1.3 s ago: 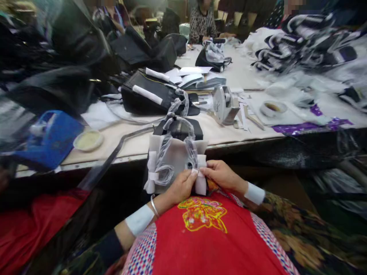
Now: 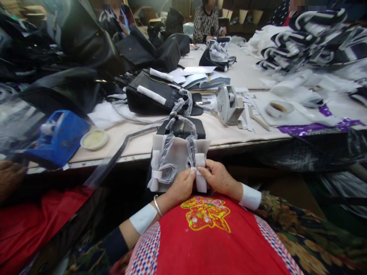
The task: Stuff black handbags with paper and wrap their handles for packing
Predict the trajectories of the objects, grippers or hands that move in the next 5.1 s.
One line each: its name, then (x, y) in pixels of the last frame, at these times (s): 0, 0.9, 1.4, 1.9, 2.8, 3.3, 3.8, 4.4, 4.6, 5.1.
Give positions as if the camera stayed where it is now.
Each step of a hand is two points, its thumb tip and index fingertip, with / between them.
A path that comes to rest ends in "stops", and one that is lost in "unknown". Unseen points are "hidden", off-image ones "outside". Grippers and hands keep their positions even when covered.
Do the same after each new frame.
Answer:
left hand: (197, 171)/(202, 176) (199, 167)/(201, 174) (200, 167)/(201, 175) (198, 169)/(201, 176) (197, 171)/(201, 176) (199, 170)/(200, 178) (199, 171)/(202, 177) (202, 172)/(207, 176) (204, 172)/(207, 176) (212, 180)/(198, 171)
right hand: (199, 169)/(201, 173) (240, 94)/(240, 96) (237, 109)/(236, 114) (211, 154)/(214, 160) (197, 165)/(208, 174) (203, 172)/(207, 176) (202, 174)/(207, 174) (207, 172)/(205, 173) (211, 164)/(207, 163) (202, 165)/(206, 166)

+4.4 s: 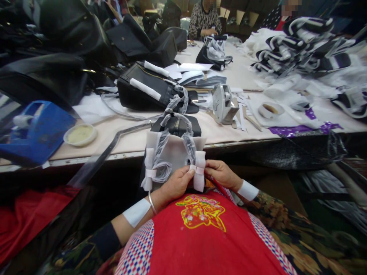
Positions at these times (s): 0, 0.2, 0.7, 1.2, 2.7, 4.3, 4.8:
black handbag with wrapped straps: (174, 158) (175, 158) (175, 157) (176, 159) (177, 163) (232, 188) (183, 163)
left hand: (197, 171)/(202, 174) (199, 171)/(202, 175) (207, 179)/(193, 170) (200, 174)/(200, 174) (138, 160)/(136, 156) unknown
right hand: (203, 171)/(199, 172) (207, 163)/(202, 162) (197, 164)/(201, 165) (196, 171)/(202, 171) (204, 165)/(205, 162) (184, 151)/(182, 135) (151, 162)/(150, 147)

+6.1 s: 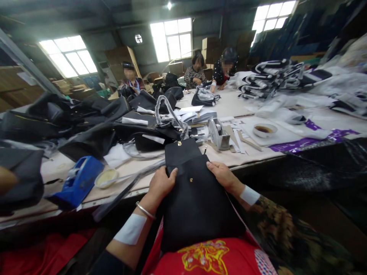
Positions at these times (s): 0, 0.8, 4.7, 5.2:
left hand: (175, 169)/(169, 170) (166, 170)/(163, 164) unknown
right hand: (207, 162)/(205, 171) (180, 185)/(176, 170) (193, 113)/(194, 113) (195, 113)/(193, 116)

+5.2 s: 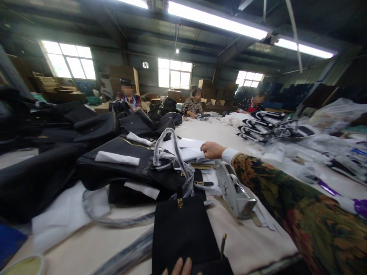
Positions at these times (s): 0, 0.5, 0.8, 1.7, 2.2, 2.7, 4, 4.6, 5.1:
white tissue paper sheet: (192, 145) (213, 193) outside outside outside outside outside outside outside
right hand: (206, 155)/(203, 156) (231, 223)/(229, 229) outside outside outside/(249, 272) outside (186, 243)/(187, 241) outside/(193, 273) outside

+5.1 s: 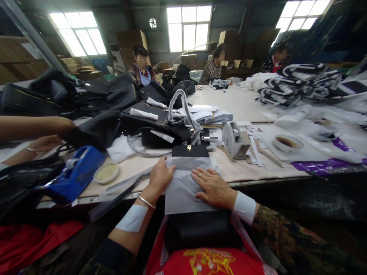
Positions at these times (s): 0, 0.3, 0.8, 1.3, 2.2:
white tissue paper sheet: (192, 185) (190, 184) (196, 183) (197, 181) (198, 193)
left hand: (174, 167)/(168, 161) (176, 161)/(176, 152) (195, 184)/(197, 171) (198, 185)/(198, 171) (201, 192)/(202, 175)
right hand: (196, 195)/(191, 176) (196, 197)/(190, 177) (207, 215)/(196, 190) (207, 205)/(204, 206) (206, 221)/(204, 217)

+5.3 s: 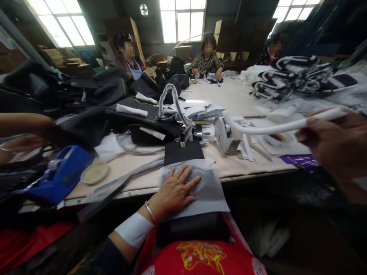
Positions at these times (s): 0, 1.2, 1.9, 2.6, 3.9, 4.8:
black handbag with wrapped straps: (189, 195) (189, 195) (189, 195) (189, 195) (190, 203) (192, 205)
white tissue paper sheet: (194, 188) (191, 191) (189, 191) (190, 190) (190, 207) (190, 209)
white foam roll strip: (287, 127) (187, 168) (185, 169) (181, 169) (185, 174) (187, 173)
left hand: (196, 199)/(199, 178) (194, 199)/(196, 177) (194, 196)/(196, 175) (194, 200)/(195, 178) (188, 204)/(192, 189) (178, 215)/(177, 201)
right hand: (292, 122)/(292, 124) (208, 167)/(204, 169) (198, 175)/(189, 169) (191, 169)/(190, 172) (195, 193)/(189, 188) (193, 204)/(191, 195)

